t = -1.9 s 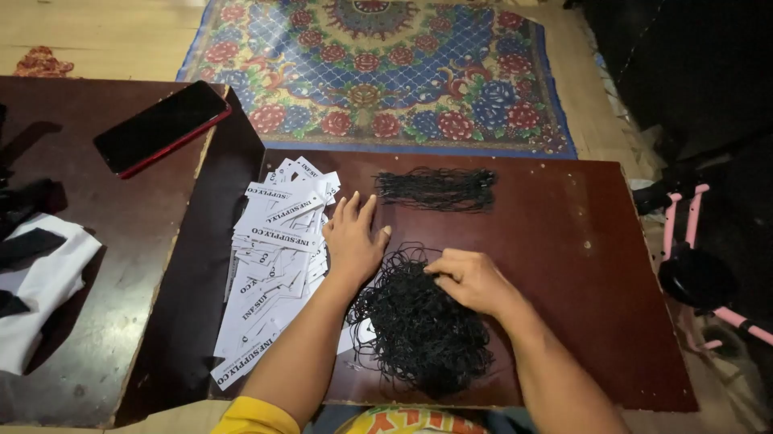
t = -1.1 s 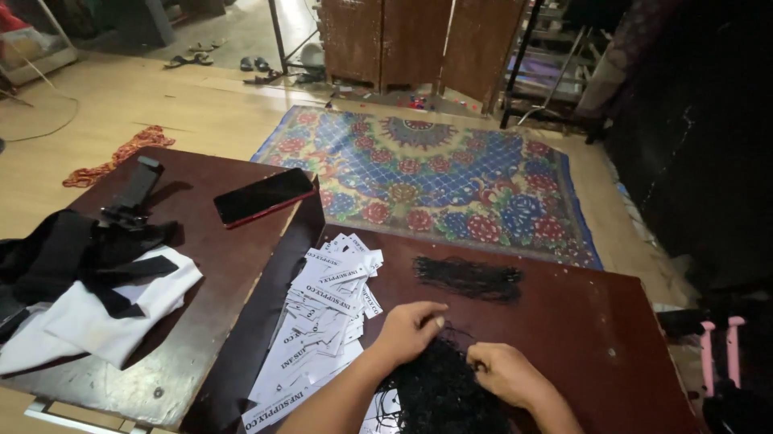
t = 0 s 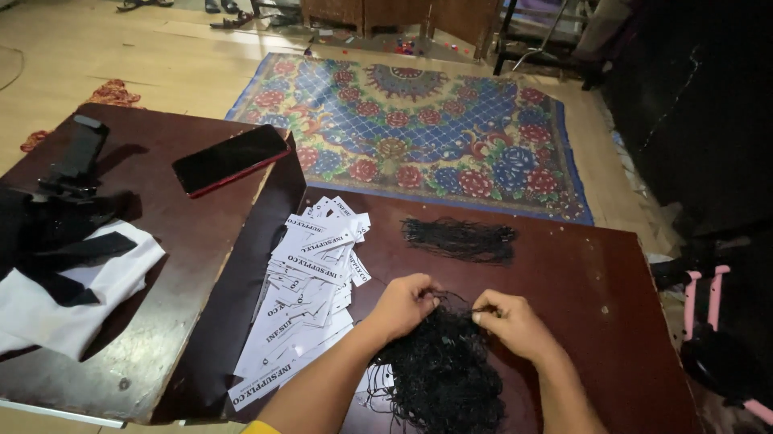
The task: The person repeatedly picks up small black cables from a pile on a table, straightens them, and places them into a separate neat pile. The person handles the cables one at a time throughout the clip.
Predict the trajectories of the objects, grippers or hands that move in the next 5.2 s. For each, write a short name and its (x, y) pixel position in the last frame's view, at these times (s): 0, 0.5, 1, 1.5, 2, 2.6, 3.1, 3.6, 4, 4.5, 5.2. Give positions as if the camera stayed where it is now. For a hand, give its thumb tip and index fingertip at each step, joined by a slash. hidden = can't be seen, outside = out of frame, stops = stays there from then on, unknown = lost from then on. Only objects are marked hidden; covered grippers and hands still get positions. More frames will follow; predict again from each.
thin black cable: hidden hidden hidden (457, 310) (462, 311) (485, 301) (454, 277) (462, 276) (465, 277) (460, 276) (458, 273)
left hand: (435, 300)/(438, 293) (448, 329)/(452, 308) (433, 317)/(449, 310) (433, 319)/(439, 321) (451, 305)/(454, 270) (436, 291)/(443, 292) (408, 270)/(397, 271) (408, 275)/(409, 257) (434, 296)/(422, 264) (425, 294)/(414, 262) (425, 292)/(413, 261)
right hand: (475, 316)/(479, 321) (466, 328)/(457, 316) (471, 309)/(464, 310) (479, 309)/(472, 298) (485, 307)/(484, 301) (539, 277)/(542, 279) (502, 286)/(507, 283) (518, 289)/(520, 285) (516, 291)/(516, 285) (512, 295)/(504, 288) (491, 286)/(501, 271)

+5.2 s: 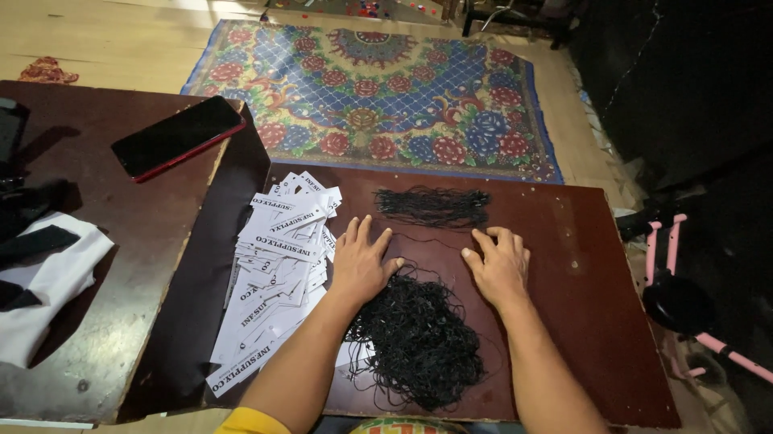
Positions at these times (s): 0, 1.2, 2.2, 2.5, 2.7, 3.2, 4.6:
left hand: (401, 261)/(388, 232) (400, 259)/(384, 231) (401, 261)/(384, 230) (400, 258)/(383, 229) (403, 256)/(384, 225) (402, 250)/(382, 217) (434, 289)/(427, 286)
right hand: (466, 250)/(475, 235) (473, 250)/(481, 235) (497, 258)/(481, 255) (492, 256)/(481, 243) (483, 254)/(482, 236) (479, 254)/(484, 233) (450, 267)/(447, 262)

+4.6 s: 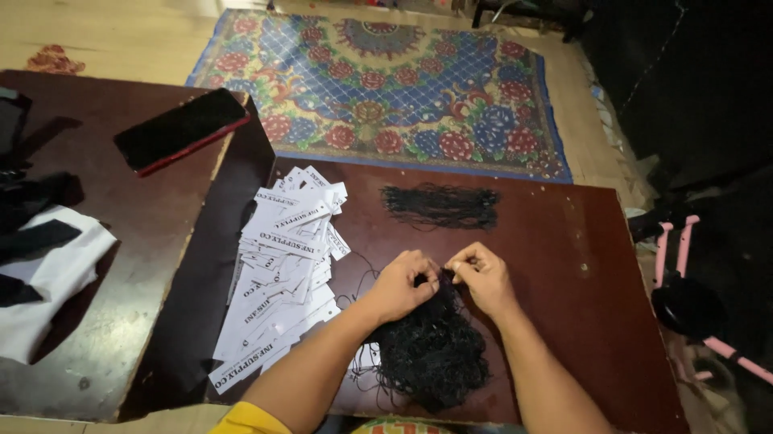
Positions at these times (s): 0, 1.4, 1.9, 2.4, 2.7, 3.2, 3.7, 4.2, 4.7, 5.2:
thin black cable: (441, 270) (435, 275) (435, 275) (441, 272) (443, 262) (445, 268) (443, 267) (445, 248) (440, 242) (443, 240)
left hand: (440, 288)/(433, 284) (440, 280)/(439, 278) (437, 280)/(437, 280) (433, 285)/(436, 278) (428, 279)/(434, 273) (428, 286)/(437, 280) (440, 284)/(434, 281) (404, 249)/(409, 247) (391, 243)/(382, 242) (426, 264)/(423, 236)
right hand: (456, 265)/(453, 260) (433, 284)/(431, 274) (442, 280)/(433, 261) (455, 258)/(450, 259) (472, 250)/(463, 243) (492, 247)/(482, 243) (481, 251)/(472, 247) (492, 247)/(488, 239) (490, 250)/(491, 245) (492, 249)/(493, 244)

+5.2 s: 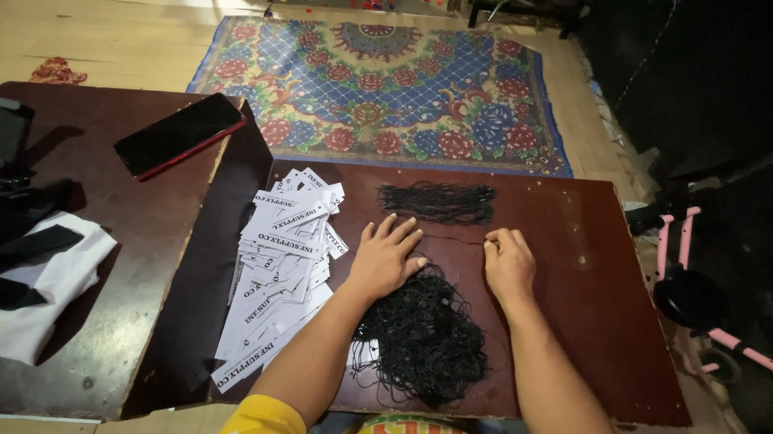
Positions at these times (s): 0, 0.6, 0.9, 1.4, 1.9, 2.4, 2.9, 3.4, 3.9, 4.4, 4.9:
thin black cable: hidden hidden hidden hidden hidden hidden hidden hidden hidden (453, 272) (454, 246)
left hand: (423, 261)/(420, 234) (382, 245)/(388, 232) (398, 254)/(394, 233) (407, 253)/(392, 226) (413, 252)/(391, 223) (412, 250)/(391, 216) (421, 266)/(414, 230) (414, 249)/(406, 221) (415, 250)/(411, 230) (446, 294)/(453, 272) (412, 248)/(417, 249)
right hand: (489, 244)/(490, 239) (509, 244)/(501, 236) (503, 249)/(490, 243) (501, 249)/(490, 241) (489, 247)/(489, 235) (486, 248)/(490, 230) (452, 261)/(451, 240) (444, 276)/(450, 279) (443, 294)/(444, 292) (458, 264)/(468, 263) (501, 237)/(503, 228)

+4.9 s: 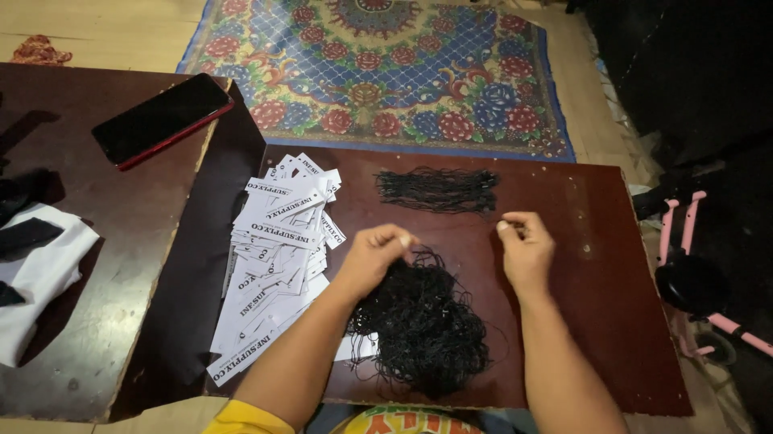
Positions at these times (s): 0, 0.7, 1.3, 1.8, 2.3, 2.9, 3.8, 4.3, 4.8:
thin black cable: (454, 236) (433, 226) (435, 226) (438, 213) (438, 212) hidden hidden hidden hidden
thin black cable: hidden hidden hidden hidden hidden hidden (444, 267) (446, 263) (439, 231)
left hand: (410, 238)/(416, 239) (369, 226)/(372, 221) (383, 240)/(382, 219) (401, 238)/(384, 209) (404, 239)/(385, 208) (398, 230)/(398, 220) (432, 277)/(440, 267) (442, 283)/(438, 282) (398, 238)/(400, 239)
right hand: (503, 226)/(505, 217) (500, 235)/(494, 224) (497, 242)/(484, 235) (489, 238)/(490, 222) (488, 237)/(494, 215) (433, 284)/(433, 283) (456, 264)/(453, 251) (472, 238)/(461, 243) (490, 238)/(491, 228)

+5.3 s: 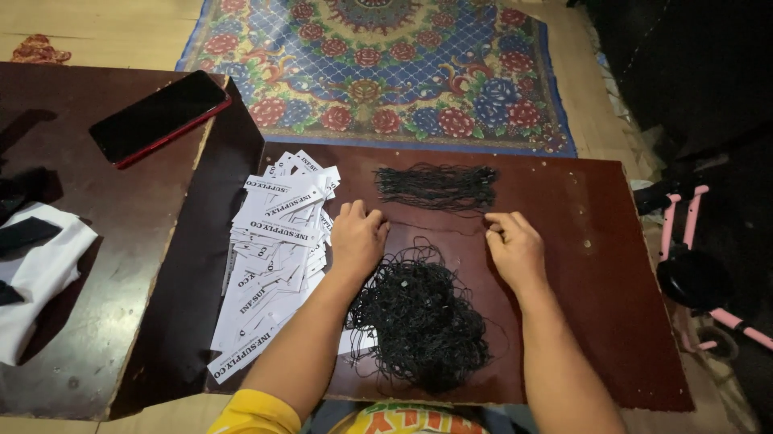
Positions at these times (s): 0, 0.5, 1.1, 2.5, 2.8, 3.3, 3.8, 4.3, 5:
thin black cable: (436, 229) (426, 234) (429, 225) (432, 208) hidden hidden hidden hidden hidden
left hand: (386, 227)/(377, 225) (367, 223)/(372, 222) (379, 235)/(379, 226) (392, 231)/(384, 204) (395, 226)/(391, 199) (395, 224)/(403, 212) (407, 242)/(417, 236) (437, 275)/(444, 243) (417, 249)/(410, 244)
right hand: (492, 233)/(487, 220) (494, 233)/(478, 223) (488, 235)/(479, 228) (464, 241)/(468, 221) (461, 244)/(454, 227) (438, 259)/(429, 252) (410, 287)/(408, 284) (443, 251)/(443, 245) (461, 252)/(458, 248)

